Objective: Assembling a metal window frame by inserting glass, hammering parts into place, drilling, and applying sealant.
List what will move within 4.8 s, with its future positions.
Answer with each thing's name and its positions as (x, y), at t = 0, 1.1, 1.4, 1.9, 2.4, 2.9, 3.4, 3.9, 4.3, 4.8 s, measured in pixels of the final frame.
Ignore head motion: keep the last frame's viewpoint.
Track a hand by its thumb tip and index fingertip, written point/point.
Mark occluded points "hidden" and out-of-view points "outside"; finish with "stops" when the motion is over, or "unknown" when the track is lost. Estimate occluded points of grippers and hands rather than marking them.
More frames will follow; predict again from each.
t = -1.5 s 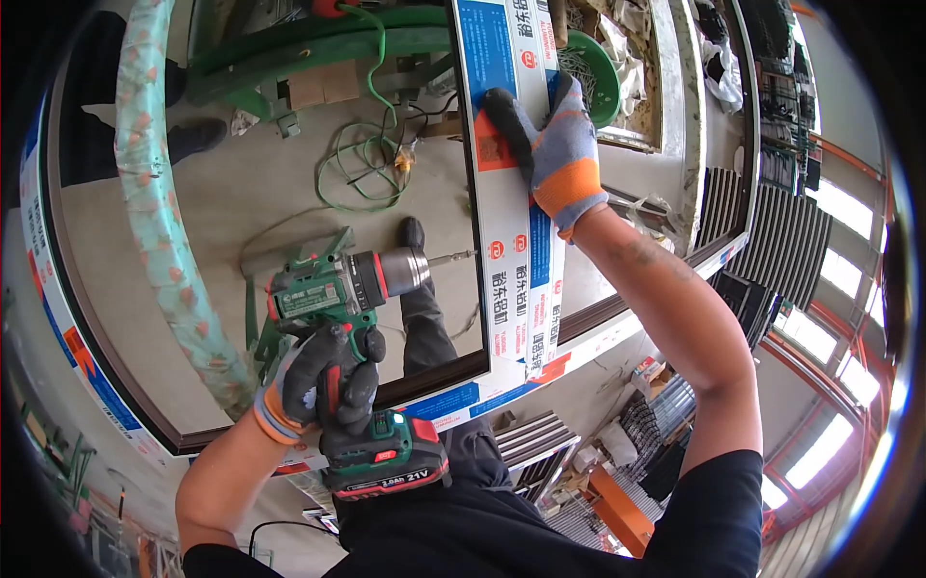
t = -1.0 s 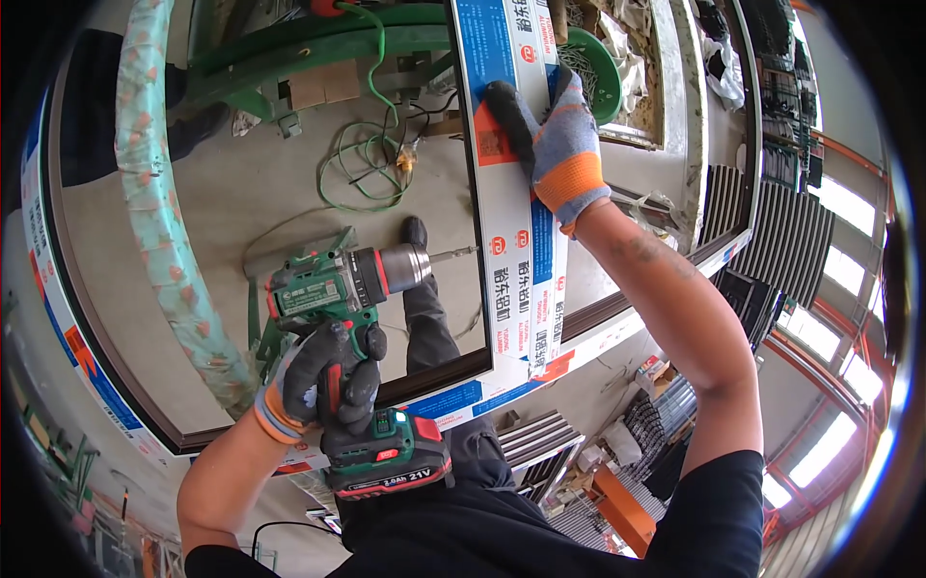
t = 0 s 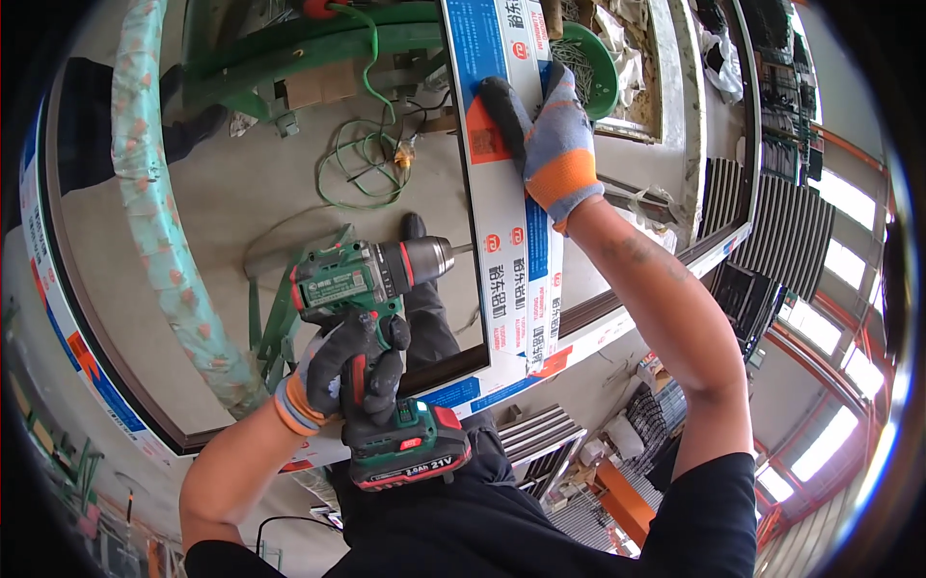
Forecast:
green cordless drill: (354, 286) (361, 278) (363, 279) (311, 309) (569, 320) (700, 242) (694, 254) (734, 249) (474, 378) (287, 423)
left hand: (357, 314)/(401, 340) (360, 306)/(411, 327) (359, 303)/(412, 327) (302, 335)/(366, 331) (573, 381)/(552, 308) (652, 130)/(642, 115) (544, 71)/(537, 69) (622, 101)/(617, 76) (229, 390)/(222, 368) (172, 452)/(171, 437)
right hand: (486, 93)/(536, 77) (473, 86)/(537, 77) (480, 82)/(545, 72) (471, 81)/(548, 63) (587, 199)/(599, 140) (685, 247)/(690, 228) (689, 247)/(677, 227) (723, 260)/(700, 256) (471, 424)/(446, 413) (300, 453)/(304, 446)

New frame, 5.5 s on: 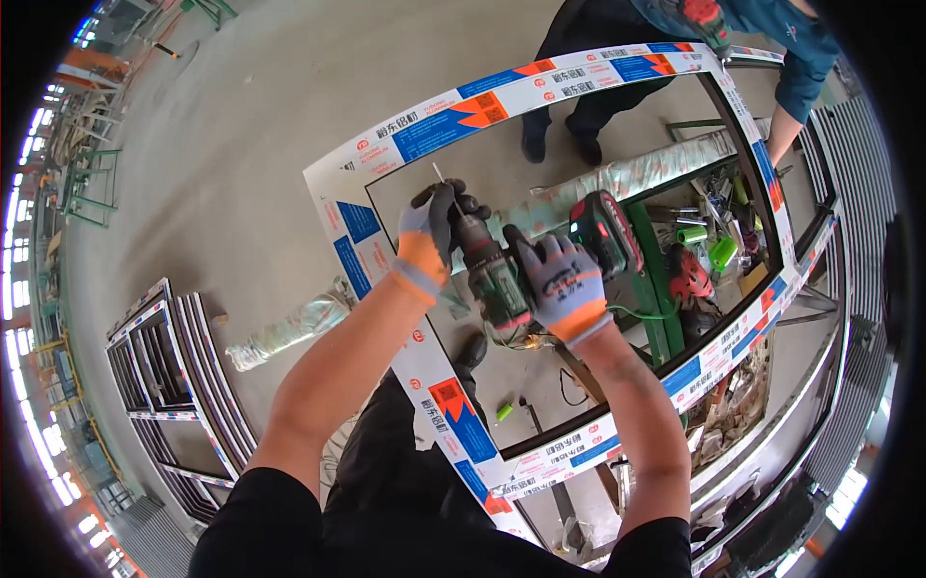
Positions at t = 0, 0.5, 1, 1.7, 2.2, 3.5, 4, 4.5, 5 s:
green cordless drill: (509, 277) (491, 250) (493, 246) (497, 243) (493, 240) (493, 233) (495, 234) (493, 225) (491, 224)
metal screw: (438, 173) (430, 163) (428, 158) stops
left hand: (446, 184)/(458, 187) (433, 161)/(444, 166) (430, 159)/(447, 163) (432, 154)/(452, 162) (433, 154)/(450, 162) (474, 172)/(474, 181) (487, 193)/(486, 202) (481, 181)/(481, 194) (479, 180)/(482, 190)
right hand: (523, 278)/(515, 235) (517, 245)/(504, 212) (521, 241)/(512, 204) (516, 239)/(515, 206) (514, 239)/(513, 205) (517, 231)/(511, 194) (523, 232)/(515, 199) (518, 219)/(510, 194) (518, 217)/(508, 186)

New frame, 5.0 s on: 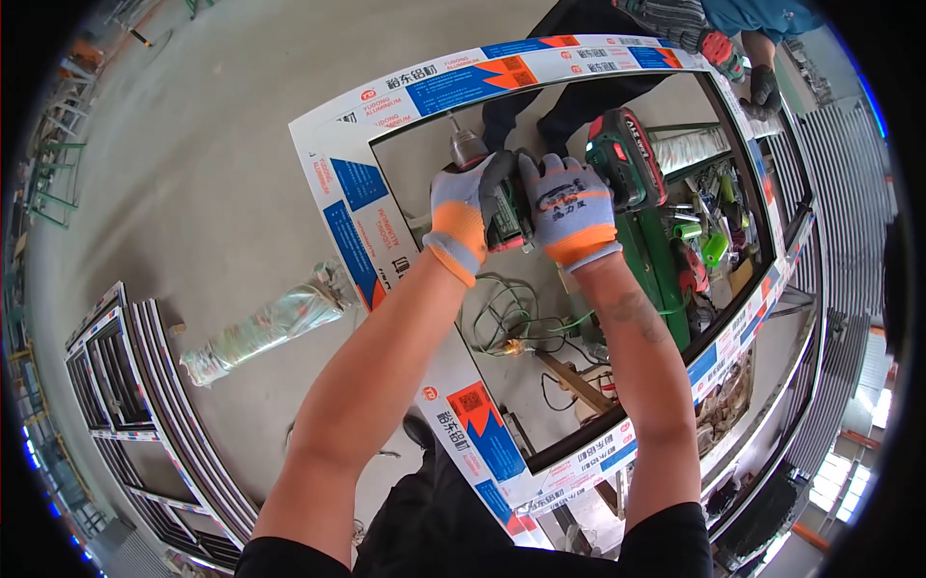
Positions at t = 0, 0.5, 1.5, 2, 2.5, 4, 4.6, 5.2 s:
green cordless drill: (511, 205) (499, 213) (503, 235) (489, 214) (490, 227) (500, 244) (543, 292) (461, 239)
left hand: (505, 151)/(504, 165) (407, 128)/(397, 101) (394, 142)/(416, 100) (397, 138)/(415, 92) (399, 139)/(411, 98) (414, 145)/(424, 107) (453, 110)/(482, 62) (496, 99)/(547, 49)
right hand: (539, 199)/(529, 164) (532, 206)/(522, 176) (531, 235)/(527, 198) (526, 217)/(516, 172) (526, 228)/(517, 183) (532, 237)/(530, 201) (525, 297)/(502, 308) (455, 215)/(449, 211)

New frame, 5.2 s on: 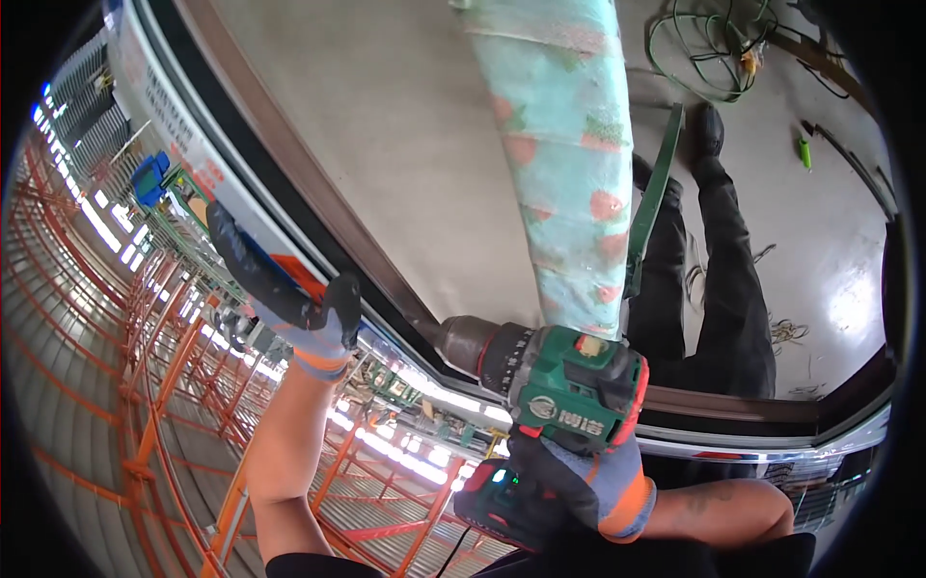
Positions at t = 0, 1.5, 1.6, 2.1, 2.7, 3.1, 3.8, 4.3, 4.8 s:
green cordless drill: (564, 387) (549, 400) (536, 410) (536, 372) (586, 363) (616, 391) (725, 550) hidden hidden
right hand: (516, 455)/(518, 423) (503, 437)/(495, 410) (487, 461)/(483, 418) (502, 425)/(501, 424) (553, 415)/(551, 406) (566, 415)/(576, 396) (681, 572)/(699, 518) unknown

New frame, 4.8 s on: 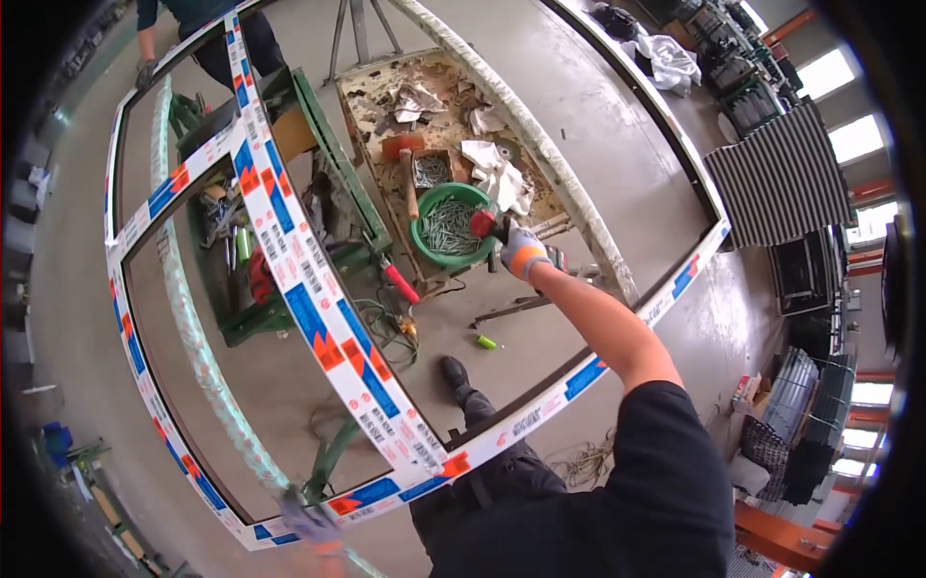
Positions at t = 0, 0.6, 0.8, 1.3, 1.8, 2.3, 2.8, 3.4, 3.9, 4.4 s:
green cordless drill: (509, 236) (508, 196) (524, 194) stops
metal window frame: (282, 231) (266, 256) (291, 256) (290, 279) (288, 270) (298, 298) hidden outside hidden (413, 466)
left hand: (318, 502)/(292, 487) (388, 496)/(363, 484) (398, 493)/(367, 477) (500, 463)/(482, 433) (503, 418)/(480, 398) (515, 441)/(488, 424) (607, 573)/outside unknown
right hand: (507, 244)/(509, 223) (510, 199)/(509, 195) (522, 196)/(529, 186) (595, 323)/(602, 299) (570, 370)/(524, 370) (583, 393)/(548, 393) (707, 514)/(695, 458) outside (545, 548)/(542, 521) (598, 452)/(591, 437)

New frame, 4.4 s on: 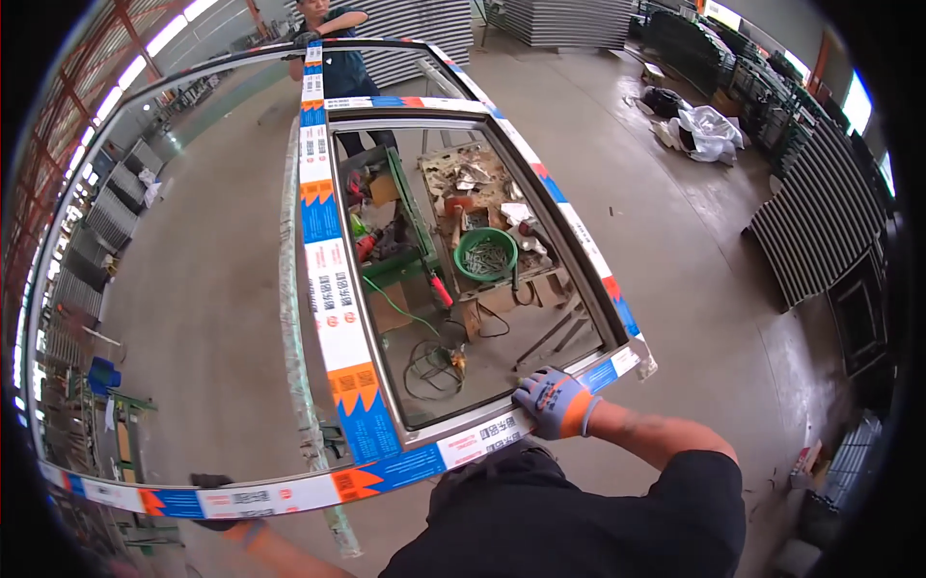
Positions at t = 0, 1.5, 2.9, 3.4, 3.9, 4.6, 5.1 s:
metal window frame: (324, 238) (377, 258) (402, 203) stops
red-handled caulking gun: (440, 289) hidden (418, 296) (428, 295) (440, 293) (560, 339) (587, 483)
left hand: (187, 497)/(191, 479) (335, 445)/(329, 441) (397, 330)/(377, 319) (417, 312)/(398, 297) (404, 322)/(384, 305) (401, 307)/(384, 297) (463, 468)/(461, 429)
right hand: (533, 422)/(525, 402) (559, 404)/(550, 385) (415, 303)/(425, 303) (436, 310)/(441, 314) (438, 304)/(441, 305) (586, 409)/(593, 357) (665, 519)/(655, 513)

